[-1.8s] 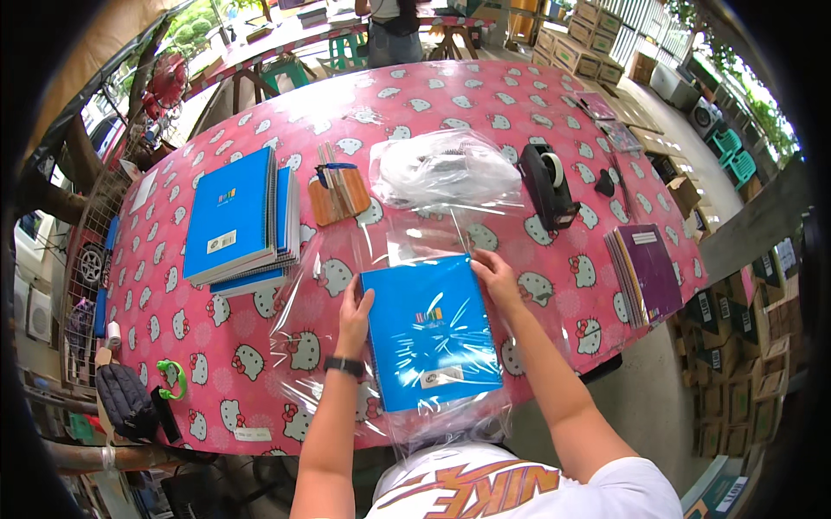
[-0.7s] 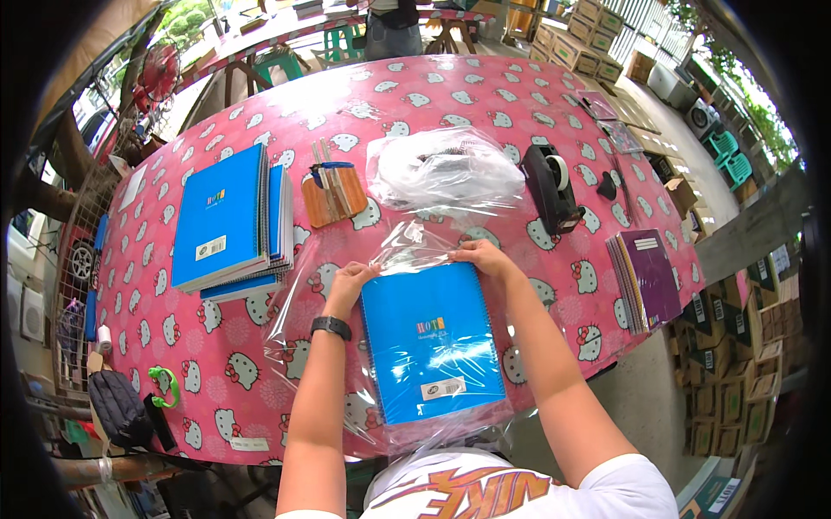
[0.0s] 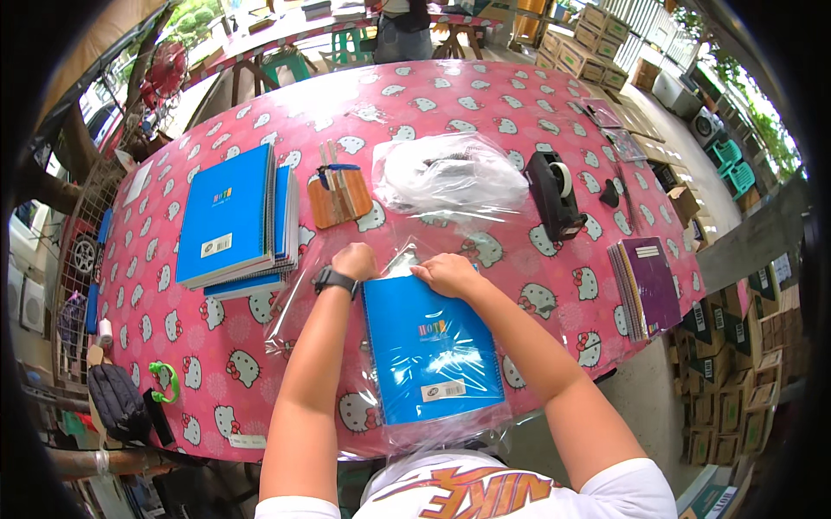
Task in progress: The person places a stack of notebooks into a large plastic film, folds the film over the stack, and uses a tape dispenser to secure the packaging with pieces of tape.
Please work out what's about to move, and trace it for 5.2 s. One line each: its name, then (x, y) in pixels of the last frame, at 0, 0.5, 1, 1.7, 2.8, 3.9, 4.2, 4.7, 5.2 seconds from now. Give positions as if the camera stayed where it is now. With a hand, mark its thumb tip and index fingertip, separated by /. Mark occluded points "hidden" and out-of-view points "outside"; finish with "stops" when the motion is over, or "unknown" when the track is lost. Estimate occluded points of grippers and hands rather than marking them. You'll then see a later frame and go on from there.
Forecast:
stack of spiral notebooks with blue and purple covers: (432, 346) (430, 346) (428, 345) (427, 344) (432, 345) (428, 336) (433, 296) (428, 302) (436, 324)
clear plastic film sheet: (434, 348) (431, 348) (430, 354) (431, 355) (434, 359) (430, 358) (430, 275) (426, 275) (427, 283)
left hand: (384, 272)/(370, 267) (398, 279)/(391, 273) (393, 287)/(362, 275) (420, 317)/(414, 293) (419, 308)/(411, 291) (384, 394)/(356, 368) (343, 295)/(340, 246) (390, 297)/(353, 249) (317, 262)/(322, 210)
right hand: (410, 270)/(421, 274) (406, 253)/(415, 241) (411, 283)/(409, 281) (572, 199)/(577, 198) (410, 285)/(429, 284) (498, 378)/(503, 356) (508, 285)/(504, 239) (487, 289)/(496, 224) (520, 245)/(504, 206)

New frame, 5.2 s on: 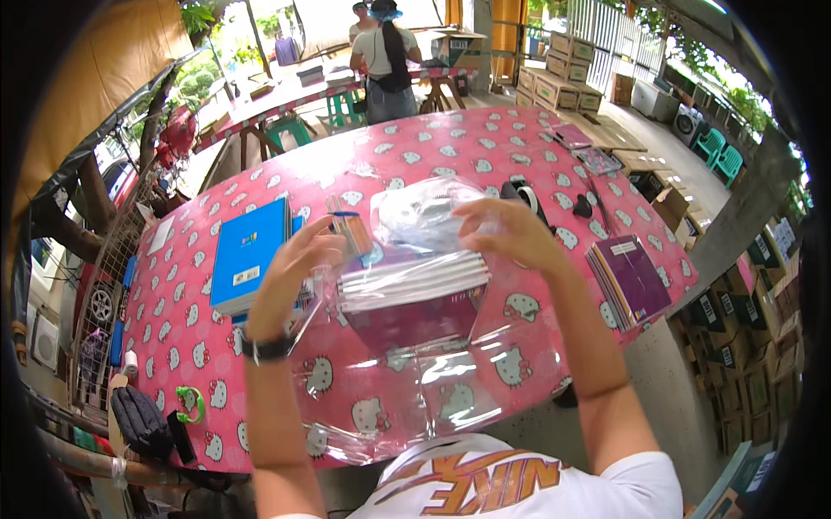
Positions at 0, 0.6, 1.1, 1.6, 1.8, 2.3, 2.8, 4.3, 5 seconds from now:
stack of spiral notebooks with blue and purple covers: (415, 304) (415, 304) (414, 300) (417, 300) (411, 302) (444, 283) hidden (421, 312) (421, 302)
clear plastic film sheet: (413, 275) (432, 268) (414, 283) (418, 288) (411, 290) (441, 274) hidden (418, 288) (421, 277)
left hand: (334, 260)/(337, 231) (385, 305)/(386, 298) (294, 281)/(304, 270) (388, 370)/(391, 298) (403, 368)/(415, 294) (411, 363)/(428, 288) unknown
right hand: (479, 240)/(466, 215) (495, 165)/(496, 169) (469, 321)/(450, 286) (481, 340)/(431, 305) (477, 339)/(421, 308) (555, 214)/(558, 219) (549, 247)/(550, 254) (440, 290)/(439, 268) (435, 257)/(427, 230)

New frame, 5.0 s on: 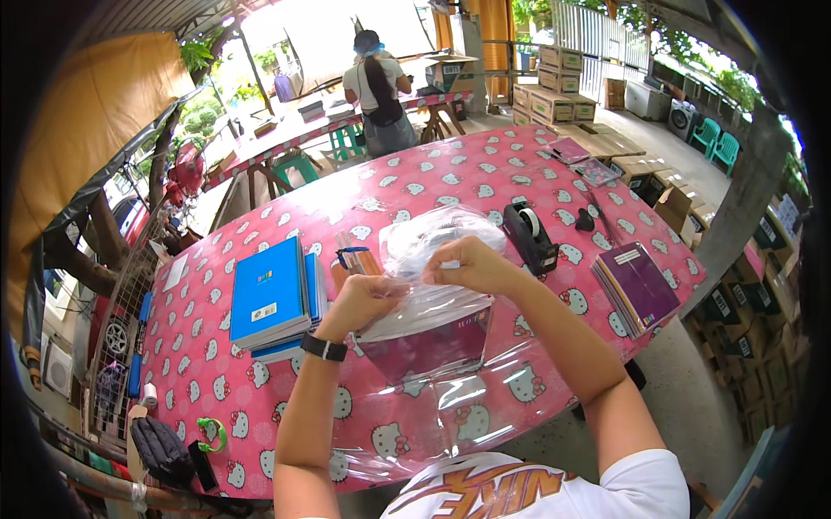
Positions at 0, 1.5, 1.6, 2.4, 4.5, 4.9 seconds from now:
clear plastic film sheet: (423, 309) (417, 321) (410, 320) (419, 330) (426, 349) (423, 348)
left hand: (397, 307)/(398, 287) (395, 326)/(378, 303) (393, 320)/(380, 298) (405, 348)/(406, 345) (426, 399)/(381, 381) (432, 398)/(381, 381)
right hand: (434, 289)/(425, 265) (439, 318)/(448, 305) (437, 312)/(448, 293) (449, 334)/(452, 330) (553, 264)/(552, 269) (436, 399)/(444, 381)

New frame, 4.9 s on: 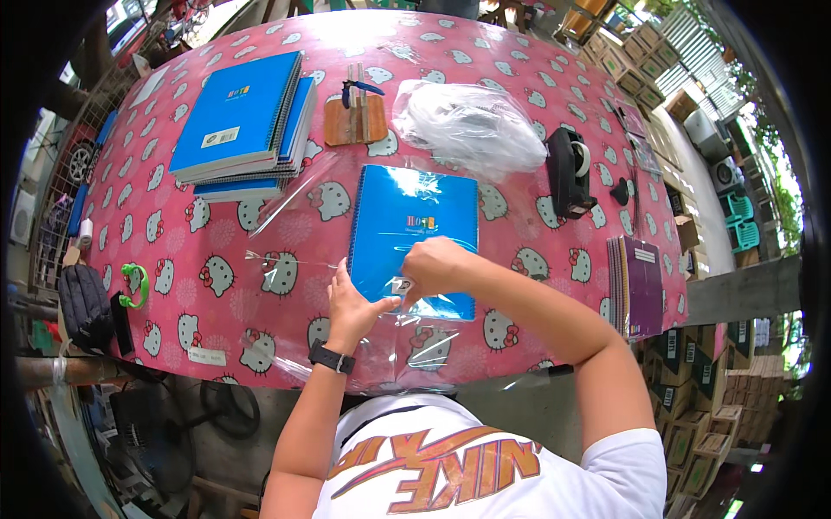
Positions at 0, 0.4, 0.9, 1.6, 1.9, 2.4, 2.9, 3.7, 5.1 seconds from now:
stack of spiral notebooks with blue and purple covers: (415, 241) (406, 240) (501, 278) (661, 279) (654, 279) stops
clear plastic film sheet: (415, 244) (406, 243) (501, 278) (661, 279) (654, 279) stops
stack of blue spiral notebooks: (238, 117) (238, 117) (238, 117) (238, 117) (238, 117) (238, 117) (251, 135) (448, 284) (462, 286)
left hand: (396, 302)/(341, 258) (376, 256)/(340, 232) (432, 267)/(424, 232) (402, 319)/(396, 274) (396, 299)/(381, 261) (253, 285)/(231, 268) (197, 183)/(203, 187) (384, 313)/(377, 271) (403, 305)/(396, 269)
right hand: (404, 309)/(418, 289) (446, 247)/(475, 224) (547, 294)/(544, 272) (629, 290)/(650, 264) (534, 255)/(549, 228) (353, 165)/(351, 162) (303, 160)/(312, 165) (475, 324)/(484, 290) (377, 352)/(367, 225)

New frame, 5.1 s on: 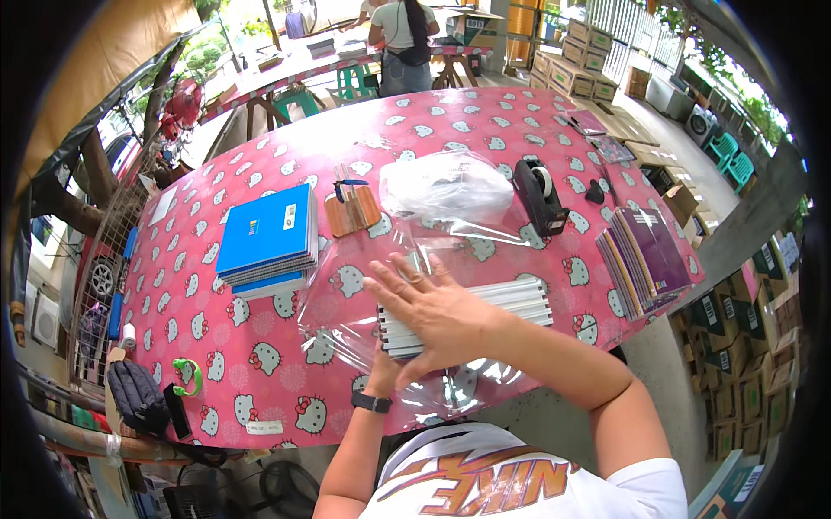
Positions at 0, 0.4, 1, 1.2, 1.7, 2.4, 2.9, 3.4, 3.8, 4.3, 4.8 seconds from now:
stack of blue spiral notebooks: (467, 318) (462, 327) (436, 303) (438, 306) (436, 305) (430, 308) (431, 309) (436, 302) (436, 302) (431, 303) (423, 309)
clear plastic film sheet: (435, 324) (435, 324) (435, 324) (435, 324) (435, 324) (441, 323) (445, 322) (441, 336) (423, 320) (417, 317) (410, 321)
left hand: (426, 349)/(413, 321) (430, 367)/(415, 339) (407, 311)/(390, 322) (406, 316)/(384, 326) (354, 332)/(345, 323) (372, 326)/(372, 319) (376, 322)/(370, 312) (486, 314)/(484, 317) (432, 347)/(427, 348) (426, 342)/(372, 319) (379, 327)/(370, 317)
right hand: (404, 378)/(373, 282) (547, 347)/(537, 269) (468, 290)/(475, 291) (472, 300)/(482, 293) (479, 290)/(472, 295) (554, 309)/(560, 310) (564, 325)/(570, 310) (500, 327)/(503, 325) (512, 316)/(518, 300) (471, 304)/(478, 285) (461, 317)/(474, 308)

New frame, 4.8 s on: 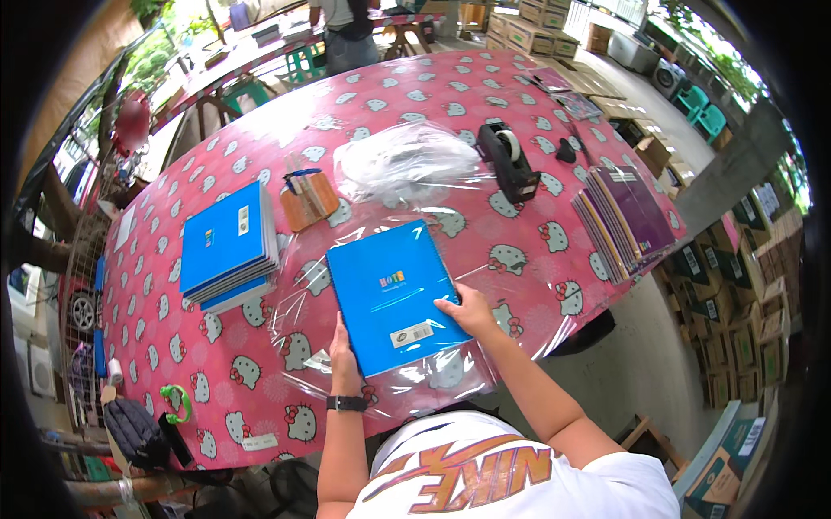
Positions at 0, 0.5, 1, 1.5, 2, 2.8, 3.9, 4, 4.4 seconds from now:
clear plastic film sheet: (387, 309) (385, 308) (377, 316) (398, 299) (394, 304) (396, 306) (405, 307) (403, 305) hidden
left hand: (354, 322)/(345, 310) (344, 322)/(343, 307) (296, 374)/(287, 368) (408, 337)/(399, 340) (340, 263)/(340, 274) (371, 336)/(366, 310) (412, 314)/(398, 270) (409, 317)/(392, 272) unknown
right hand: (439, 300)/(452, 286) (424, 307)/(442, 272) (418, 313)/(432, 276) (396, 307)/(403, 304) (403, 304)/(410, 303) (422, 316)/(413, 310) (408, 334)/(396, 259) (420, 312)/(408, 248) (538, 168)/(542, 178)

